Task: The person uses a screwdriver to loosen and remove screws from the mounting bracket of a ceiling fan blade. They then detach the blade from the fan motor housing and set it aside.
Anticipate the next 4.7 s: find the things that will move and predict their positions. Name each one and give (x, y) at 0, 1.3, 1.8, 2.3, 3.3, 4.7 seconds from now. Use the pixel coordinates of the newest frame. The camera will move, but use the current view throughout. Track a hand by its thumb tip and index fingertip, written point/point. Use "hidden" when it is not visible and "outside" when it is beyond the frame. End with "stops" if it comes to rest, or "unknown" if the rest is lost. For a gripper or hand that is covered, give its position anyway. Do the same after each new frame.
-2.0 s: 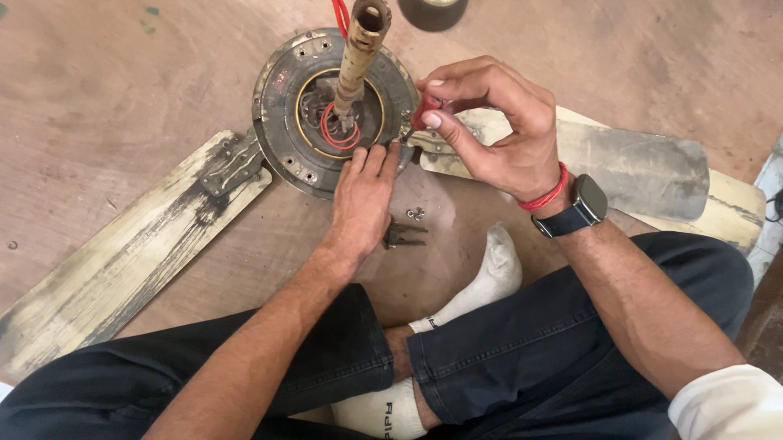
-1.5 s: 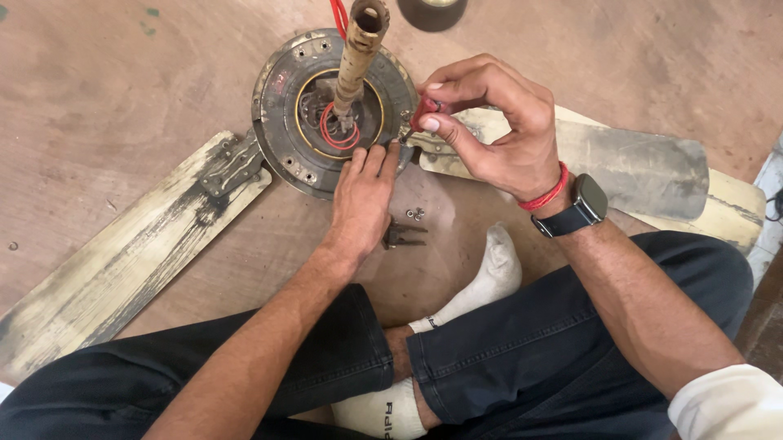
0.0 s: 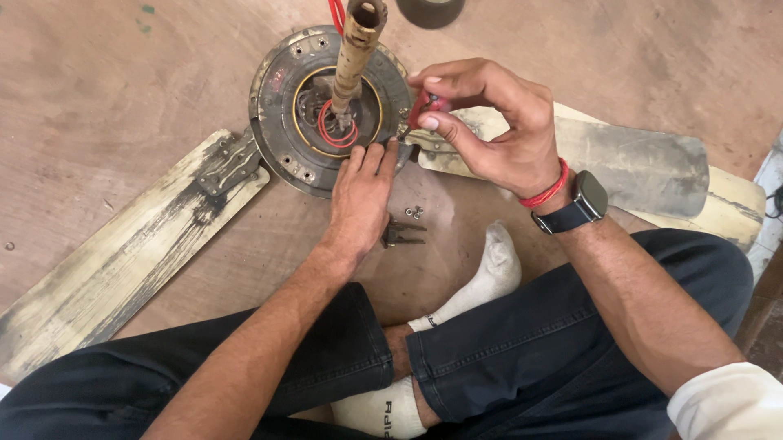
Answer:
red-handled screwdriver: (422, 110) (427, 115) (430, 115) (470, 118) (463, 120) (430, 89)
left hand: (372, 201)/(392, 139) (373, 192)/(391, 136) (375, 197)/(390, 148) (366, 207)/(377, 181) (360, 157)/(336, 98) (359, 163)/(320, 60)
right hand: (428, 117)/(433, 87) (416, 120)/(443, 106) (438, 112)/(453, 91) (498, 99)/(511, 78) (487, 92)/(492, 72) (445, 87)/(463, 63)

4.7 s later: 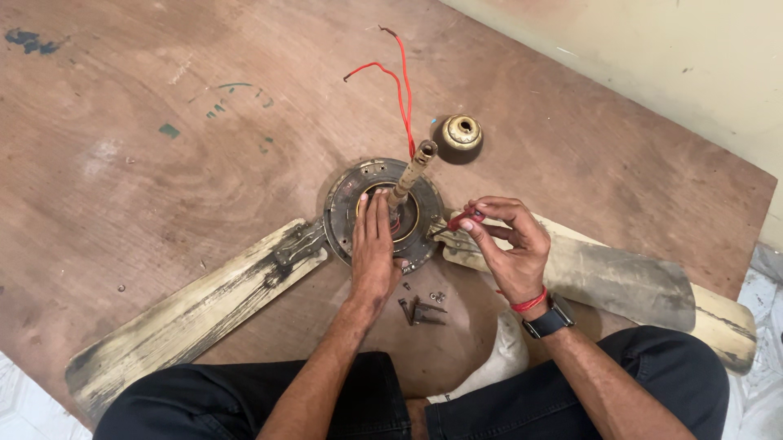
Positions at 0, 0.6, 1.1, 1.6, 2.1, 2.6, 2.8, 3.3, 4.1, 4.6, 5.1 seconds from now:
red-handled screwdriver: (458, 222) (448, 227) (441, 231) (448, 227) (448, 225) (451, 220) stops
right hand: (468, 222)/(480, 209) (453, 233)/(461, 217) (451, 238)/(452, 225) (454, 231)/(459, 215) (453, 234)/(458, 210) (457, 226)/(466, 209) (462, 221)/(469, 202) (463, 220)/(468, 202) stops

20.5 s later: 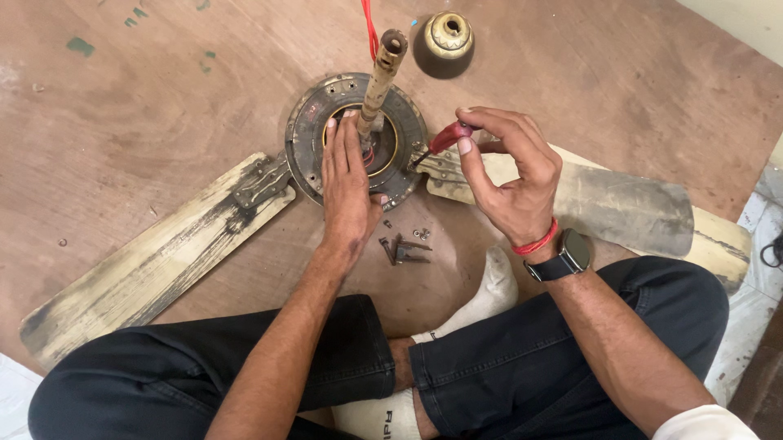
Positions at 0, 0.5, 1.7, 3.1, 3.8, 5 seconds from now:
right hand: (464, 136)/(465, 112) (462, 138)/(467, 113) (449, 144)/(457, 120) (455, 142)/(463, 111) (447, 146)/(453, 117) (472, 138)/(471, 102)

